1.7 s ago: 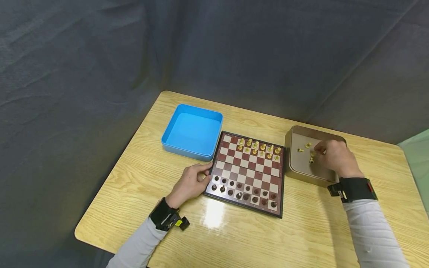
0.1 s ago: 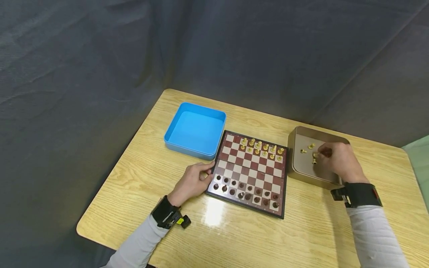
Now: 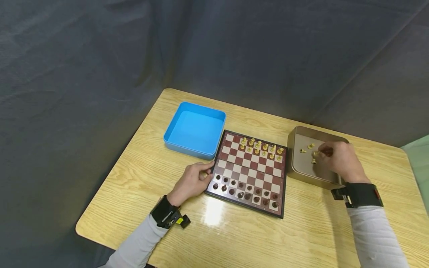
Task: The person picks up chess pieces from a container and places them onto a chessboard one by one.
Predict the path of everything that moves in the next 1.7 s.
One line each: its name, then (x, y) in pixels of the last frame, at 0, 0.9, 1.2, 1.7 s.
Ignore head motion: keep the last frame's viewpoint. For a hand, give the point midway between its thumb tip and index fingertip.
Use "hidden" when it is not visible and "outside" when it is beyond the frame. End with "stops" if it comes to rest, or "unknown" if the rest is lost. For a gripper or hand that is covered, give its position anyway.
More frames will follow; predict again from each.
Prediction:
gold chess piece: (315, 153) (297, 136) (282, 127) (259, 125)
right hand: (324, 154) (304, 136) (289, 129) (265, 125)

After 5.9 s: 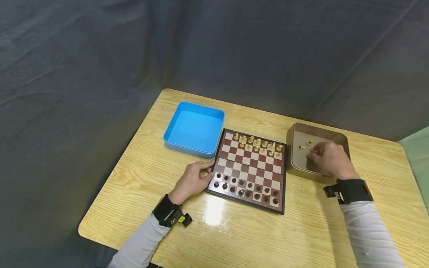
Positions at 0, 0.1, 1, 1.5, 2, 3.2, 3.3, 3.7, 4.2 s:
gold chess pawn: (309, 156) (309, 156) (311, 155) (310, 151) (303, 143) (261, 136) (256, 136) (242, 137) (236, 141)
right hand: (315, 153) (315, 155) (318, 156) (316, 153) (310, 143) (267, 135) (263, 135) (248, 137) (241, 141)

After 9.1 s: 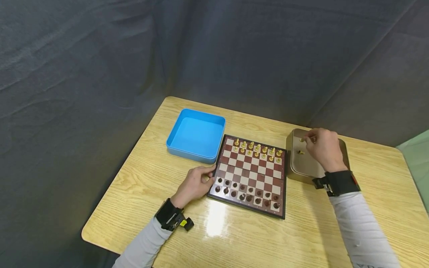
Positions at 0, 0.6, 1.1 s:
gold chess rook: (303, 139) (278, 131) (255, 131)
right hand: (312, 138) (286, 130) (261, 132)

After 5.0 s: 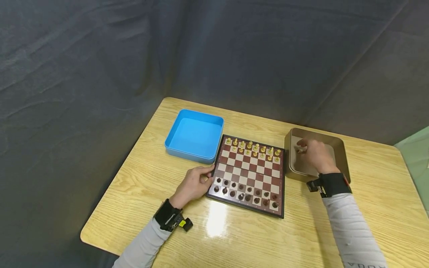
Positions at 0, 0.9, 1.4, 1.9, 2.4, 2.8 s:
gold chess pawn: (298, 150) (298, 153) (299, 153) (298, 141) (268, 133) (247, 136)
right hand: (305, 150) (305, 155) (308, 154) (305, 140) (275, 132) (253, 135)

